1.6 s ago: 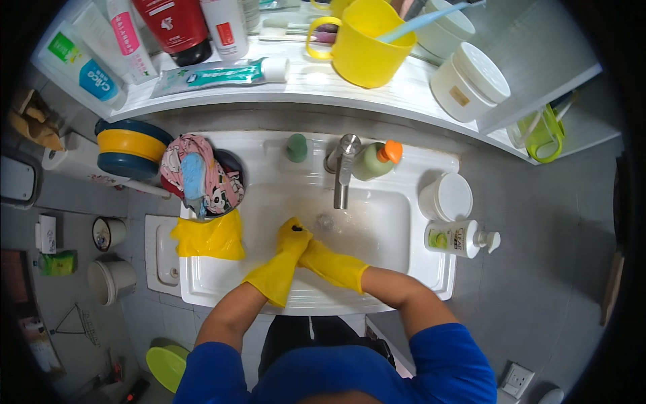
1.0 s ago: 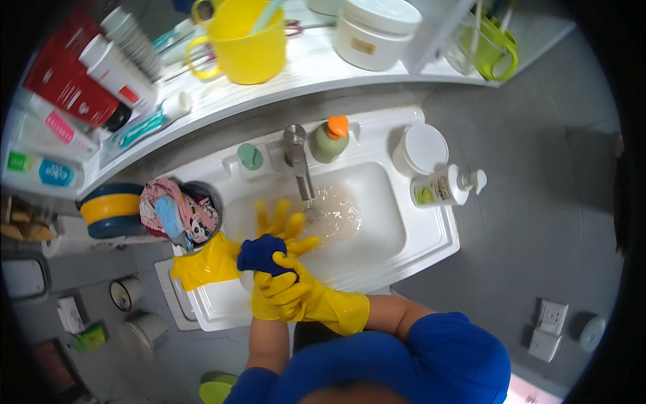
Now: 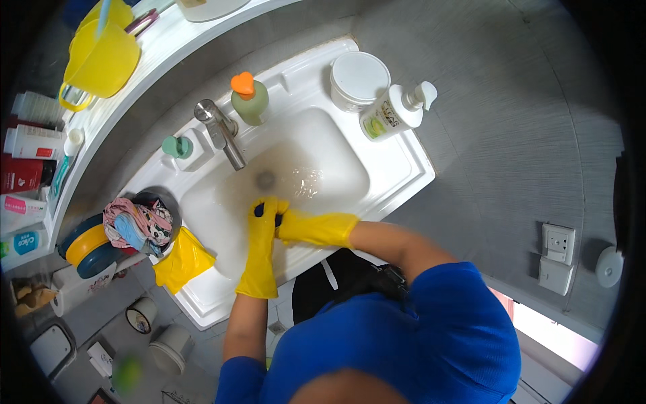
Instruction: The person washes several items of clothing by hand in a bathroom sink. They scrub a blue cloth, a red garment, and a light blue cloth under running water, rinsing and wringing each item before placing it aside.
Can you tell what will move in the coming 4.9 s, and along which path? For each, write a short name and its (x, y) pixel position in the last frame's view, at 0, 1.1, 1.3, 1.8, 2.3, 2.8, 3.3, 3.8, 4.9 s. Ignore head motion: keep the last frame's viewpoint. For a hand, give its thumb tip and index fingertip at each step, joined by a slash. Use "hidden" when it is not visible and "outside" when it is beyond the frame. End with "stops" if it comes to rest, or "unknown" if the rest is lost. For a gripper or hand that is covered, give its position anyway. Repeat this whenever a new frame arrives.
dark blue cloth: (264, 212) (395, 169) stops
spare yellow rubber glove: (183, 261) (183, 261) (174, 266) (152, 293) (190, 264) (229, 249) (224, 258) (226, 257) (226, 249)
left hand: (271, 199)/(275, 199) (215, 250)/(205, 248) (205, 241)/(197, 247) (149, 304)/(152, 298) (173, 288)/(171, 266) (212, 277)/(200, 270) (217, 285)/(206, 279) (220, 287)/(208, 281) (209, 283)/(199, 273)
right hand: (280, 239)/(281, 233) (289, 219)/(283, 232) (291, 226)/(286, 236) (250, 240)/(248, 250) (247, 231)/(235, 241) (287, 158)/(288, 146) (229, 230)/(230, 228) (228, 213)/(230, 218) (246, 180)/(242, 186)

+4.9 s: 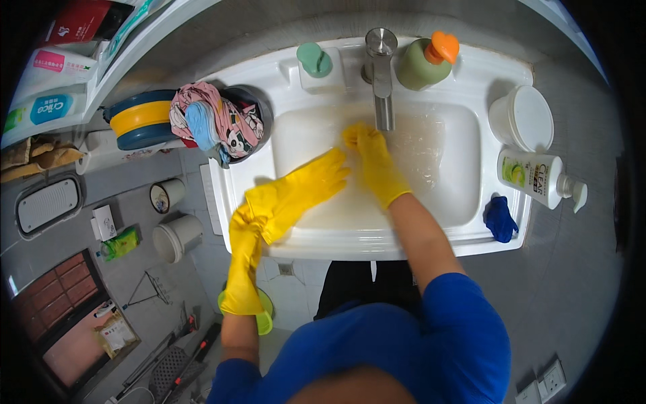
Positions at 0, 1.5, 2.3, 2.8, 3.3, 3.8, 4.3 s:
spare yellow rubber glove: (301, 190) (322, 212) (316, 210) (291, 198) (262, 208) (268, 204) (264, 202)
left hand: (263, 214)/(258, 199) (315, 242)/(321, 242) (313, 247)/(321, 241) (257, 210)/(257, 197) (219, 225)/(206, 215) (266, 211)/(251, 191) (263, 210)/(249, 194)
right hand: (357, 131)/(349, 134) (327, 166)/(328, 164) (310, 177)/(313, 179) (377, 146)/(371, 148) (399, 163)/(406, 153) (380, 143)/(389, 142) (394, 158)/(398, 160)

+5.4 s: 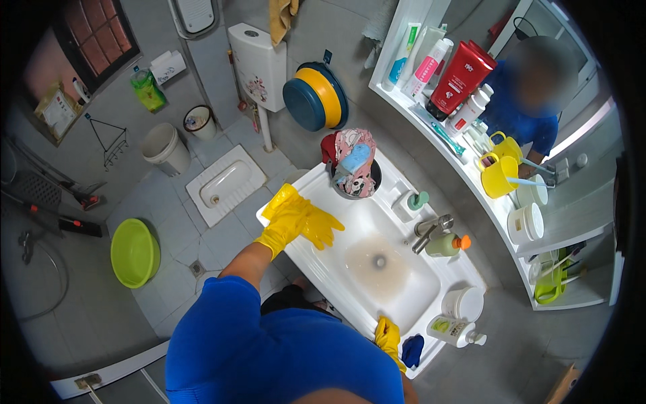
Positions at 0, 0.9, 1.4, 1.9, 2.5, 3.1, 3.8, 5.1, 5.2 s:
metal drain stopper: (380, 262) (380, 262) (380, 262) (380, 262) (380, 262) (380, 262) (380, 262) (388, 268) (389, 272)
left hand: (305, 219)/(310, 208) (304, 217)/(308, 207) (301, 216)/(306, 206) (312, 214)/(316, 201) (388, 301)/(381, 309) (390, 316)/(388, 312) (374, 231)/(385, 234) (324, 274)/(329, 269) (324, 273)/(329, 269)
right hand: (382, 321)/(380, 318) (380, 319)/(378, 318) (378, 319)/(375, 320) (380, 310)/(376, 311) (418, 269)/(414, 257) (418, 285)/(414, 280) (340, 280)/(326, 296) (395, 272)/(395, 275) (401, 277)/(401, 279)

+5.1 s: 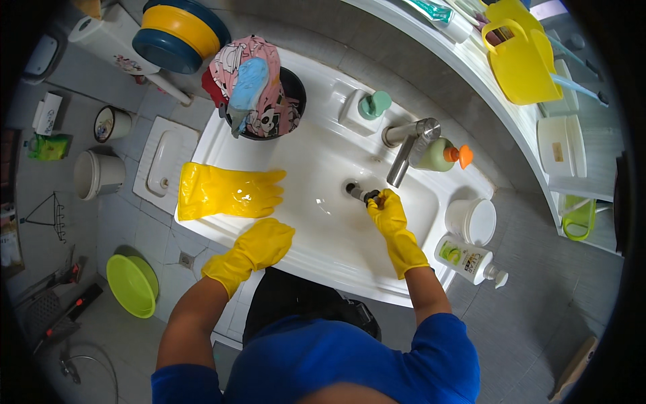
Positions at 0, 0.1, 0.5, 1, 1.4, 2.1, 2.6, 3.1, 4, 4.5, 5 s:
metal drain stopper: (365, 195) (369, 199) (374, 205) (372, 216) (371, 209) (377, 206) (359, 169) (364, 191) (352, 188) stops
metal faucet lever: (427, 132) (427, 132) (427, 132) (427, 132) (427, 132) (427, 132) (427, 132) (427, 132) (427, 132) (427, 132) (415, 127)
left hand: (287, 243)/(290, 235) (287, 243)/(290, 234) (286, 241)/(289, 234) (286, 240)/(289, 234) (286, 241)/(289, 233) (287, 241)/(289, 234) (284, 241)/(287, 235) (285, 241)/(288, 234) (286, 242)/(289, 235) (284, 240)/(288, 233) (335, 212)/(330, 195)
right hand: (376, 193)/(378, 197) (386, 197)/(387, 199) (386, 209)/(390, 208) (383, 217)/(387, 219) (384, 215)/(385, 219) (387, 213)/(386, 213) (358, 171)/(357, 177) (383, 184)/(380, 185) (355, 190)/(358, 198) (355, 208)/(354, 218) (400, 150)/(410, 160)

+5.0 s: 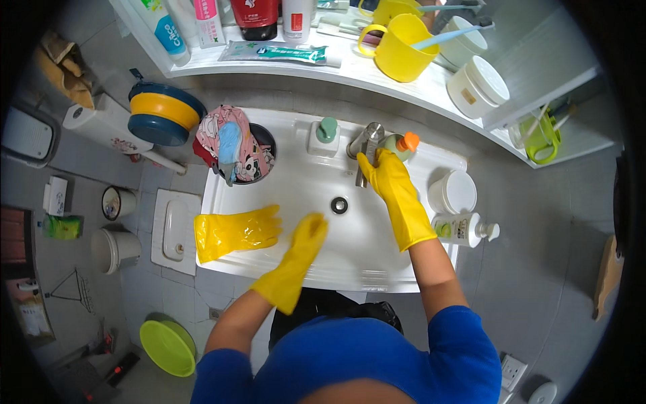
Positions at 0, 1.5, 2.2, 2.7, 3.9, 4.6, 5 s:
metal faucet lever: (372, 137) (377, 141) (377, 141) (379, 139) (388, 138) stops
pink patterned and light blue clothes bundle: (231, 143) (231, 143) (231, 143) (231, 143) (237, 129) (166, 194) (188, 222)
dark red garment: (203, 150) (203, 150) (203, 150) (203, 150) (203, 150) (227, 140) (234, 132)
dark grey plastic bowl: (262, 143) (262, 143) (262, 143) (262, 143) (262, 143) (257, 158) (256, 170)
left hand: (332, 228)/(326, 215) (323, 212)/(332, 214) (348, 148)/(356, 160) (395, 152)/(402, 156) (256, 147)/(226, 125) (158, 214)/(144, 194) (179, 233)/(175, 223)
right hand: (366, 160)/(380, 165) (354, 184)/(347, 188) (372, 183)/(360, 185) (366, 184)/(362, 176) (357, 207)/(352, 211) (252, 163)/(253, 131) (252, 132)/(247, 116)

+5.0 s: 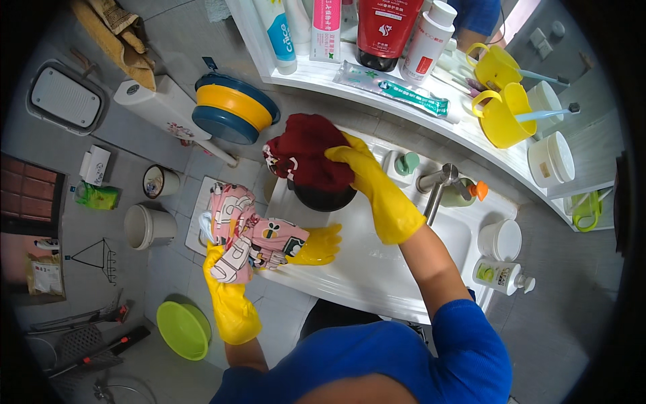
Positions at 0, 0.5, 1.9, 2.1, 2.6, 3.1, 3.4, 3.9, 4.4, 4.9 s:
pink patterned and light blue clothes bundle: (244, 232) (272, 230) (302, 232) (306, 231) (307, 247) stops
dark red garment: (311, 151) (444, 255) (443, 259) (443, 259) (443, 259) (443, 259) (443, 259) (443, 259) (439, 261) (437, 260)
dark grey plastic bowl: (325, 192) (394, 232) (376, 236) (376, 235) (379, 234) (375, 257) (367, 265) (303, 165) (312, 161) (313, 165)
left hand: (233, 241)/(228, 230) (250, 234)/(250, 220) (291, 266)/(301, 242) (297, 261)/(301, 240) (378, 233)/(357, 221) (359, 241)/(358, 246) (349, 245)/(348, 250) (330, 193)/(324, 191) (342, 187)/(336, 167) (362, 254)/(360, 244)
right hand: (330, 155)/(322, 134) (466, 279)/(469, 240) (389, 234)/(397, 230) (389, 235)/(400, 229) (388, 236)/(403, 229) (399, 249)/(395, 247) (409, 259)/(404, 258) (418, 271)/(411, 272) (433, 270)/(447, 258) (420, 262)/(420, 258)

